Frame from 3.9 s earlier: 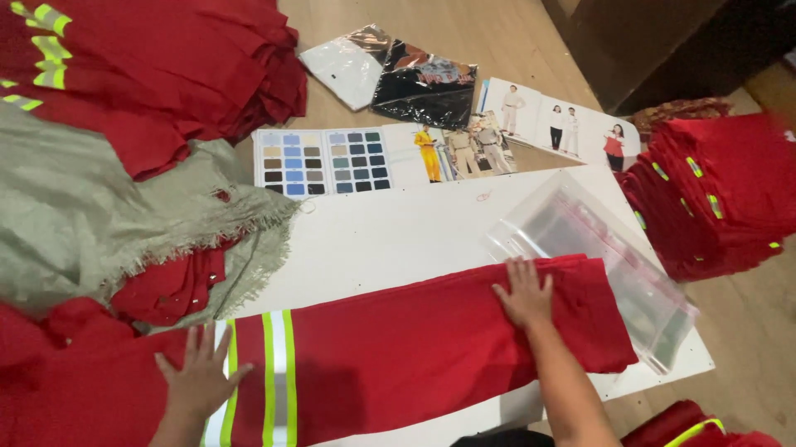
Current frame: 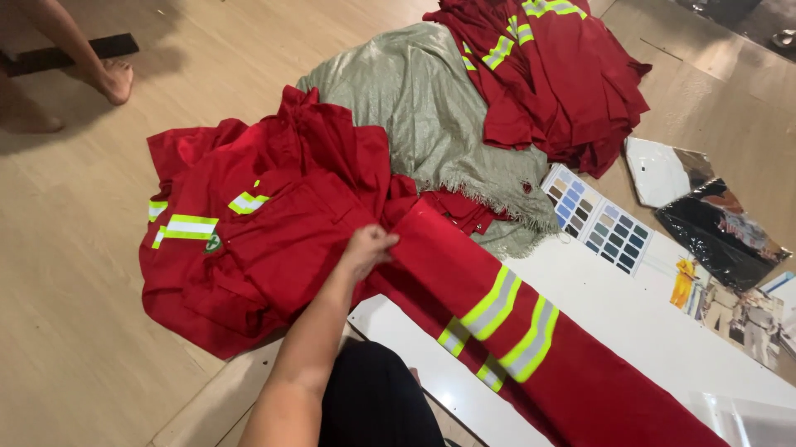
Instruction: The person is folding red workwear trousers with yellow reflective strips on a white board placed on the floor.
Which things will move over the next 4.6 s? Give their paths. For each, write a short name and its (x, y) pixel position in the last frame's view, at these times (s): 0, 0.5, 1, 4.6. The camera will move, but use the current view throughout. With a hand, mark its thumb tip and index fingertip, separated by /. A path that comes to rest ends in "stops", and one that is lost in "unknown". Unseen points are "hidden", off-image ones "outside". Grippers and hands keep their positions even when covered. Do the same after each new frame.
red trousers with reflective strips: (560, 360) (566, 367) (528, 360) (573, 405)
left hand: (398, 240)/(385, 243) (381, 274)/(365, 270) (339, 246)/(314, 234) unknown

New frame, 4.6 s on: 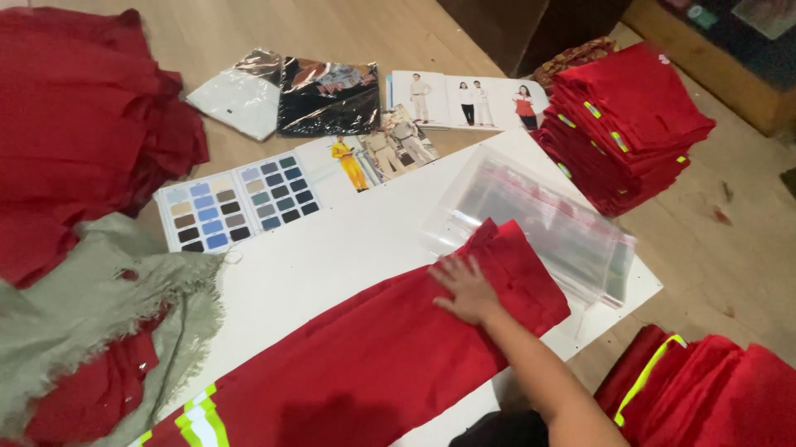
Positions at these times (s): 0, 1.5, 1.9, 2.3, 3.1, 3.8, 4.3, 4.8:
red trousers with reflective strips: (354, 366) (314, 375) (323, 372) (304, 380) (318, 383) (347, 364) (327, 381) (314, 375)
right hand: (436, 305)/(432, 272) (246, 431)/(231, 398) (247, 445)/(252, 394) outside/(240, 430) (442, 331)/(445, 307) (565, 293)/(574, 299) (501, 276)/(532, 268) (219, 438)/(217, 394)

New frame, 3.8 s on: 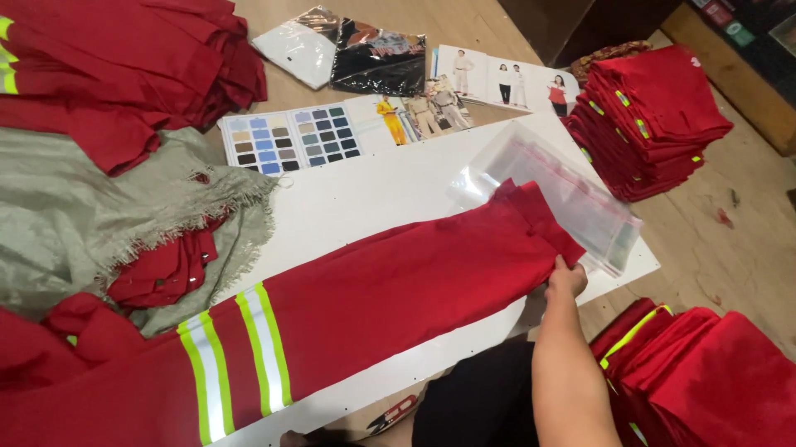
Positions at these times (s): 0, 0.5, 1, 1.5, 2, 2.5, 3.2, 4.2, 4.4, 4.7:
red trousers with reflective strips: (348, 304) (332, 304) (319, 297) (316, 293) (301, 323) (388, 285) (394, 271) (345, 295) stops
right hand: (559, 253)/(567, 260) (500, 227)/(528, 221) (232, 340)/(232, 305) (224, 311)/(239, 268) (233, 394)/(249, 346) (267, 381)/(289, 356) (406, 288)/(419, 297) (372, 260)/(377, 267) (394, 248)/(393, 251) (369, 262)/(370, 245)

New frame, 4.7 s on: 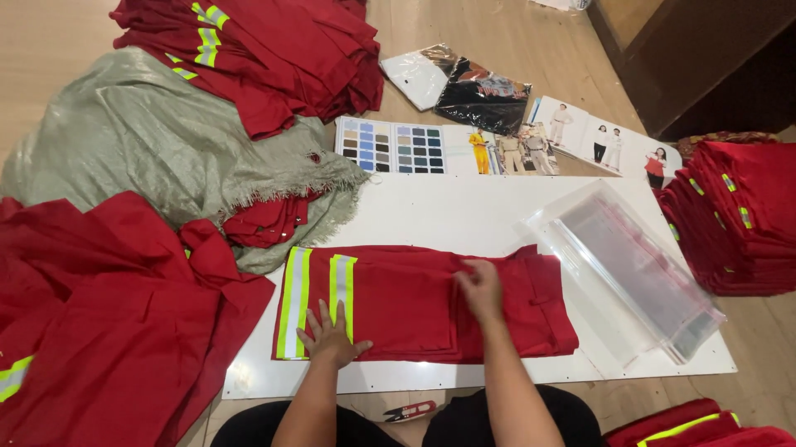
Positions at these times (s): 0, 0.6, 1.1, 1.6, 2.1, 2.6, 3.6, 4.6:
red trousers with reflective strips: (425, 304) (424, 304) (408, 301) (400, 307) (403, 313) stops
red and black thread snips: (412, 411) (412, 411) (390, 406) (387, 398) (481, 318) (463, 294) (434, 298) (435, 296)
left hand: (370, 344)/(338, 305) (370, 341)/(338, 303) (349, 342)/(316, 302) (376, 347)/(351, 305) (406, 344)/(415, 315) (421, 305)/(412, 291) (420, 294)/(420, 295) (418, 296)/(420, 298)
right hand: (459, 279)/(464, 264) (493, 269)/(491, 269) (406, 397)/(407, 398) (404, 394)/(406, 394) (473, 334)/(480, 334) (460, 295)/(456, 292) (438, 306)/(442, 295) (438, 304)/(441, 297)

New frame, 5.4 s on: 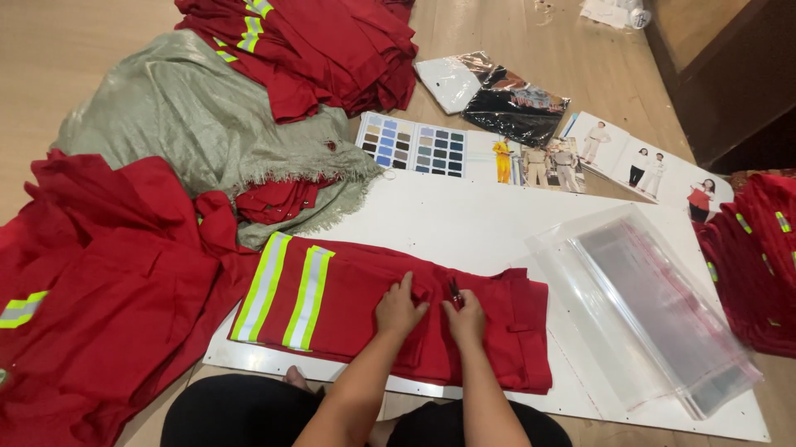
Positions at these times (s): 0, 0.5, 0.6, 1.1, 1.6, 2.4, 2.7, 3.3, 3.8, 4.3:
red and black thread snips: (455, 293) (460, 287) (460, 287) (447, 314) (419, 327) (381, 344) (409, 325) (444, 320) (435, 325) (422, 354)
left hand: (425, 307)/(409, 276) (413, 315)/(401, 304) (406, 312)/(397, 310) (392, 324)/(399, 318) (385, 320)/(385, 318) (384, 322)/(383, 321) (370, 317)/(371, 317) (221, 299)/(228, 307) (368, 349)/(365, 334) (384, 367)/(383, 340)
right hand: (442, 305)/(453, 298) (446, 296)/(454, 293) (446, 300)/(454, 294) (424, 312)/(432, 307) (422, 358)/(428, 349) (393, 344)/(398, 335) (419, 323)/(422, 319) (435, 320)/(437, 314) (431, 327)/(438, 324) (421, 353)/(428, 358)

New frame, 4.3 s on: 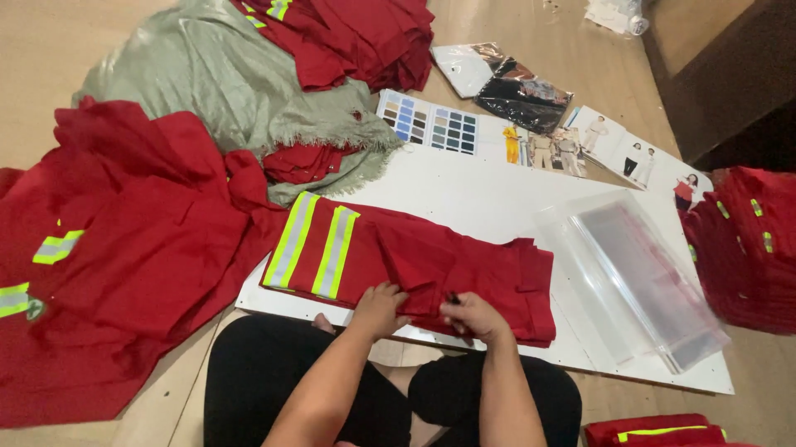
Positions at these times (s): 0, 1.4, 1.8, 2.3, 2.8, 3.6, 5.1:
red trousers with reflective strips: (410, 269) (419, 269) (418, 269) (415, 274) (420, 274) (386, 258) (404, 250)
red and black thread snips: (453, 299) (558, 306) stops
left hand: (408, 319)/(406, 296) (393, 305)/(405, 274) (427, 294)/(421, 270) (446, 266)/(429, 235) (462, 260)/(436, 221) (437, 322)/(404, 294) (365, 270)/(357, 278)
right hand: (442, 307)/(449, 312) (522, 295)/(553, 307) (542, 290)/(549, 300) (545, 298)/(544, 291) (555, 293)/(548, 276) (425, 222)/(430, 196) (448, 279)/(455, 281)

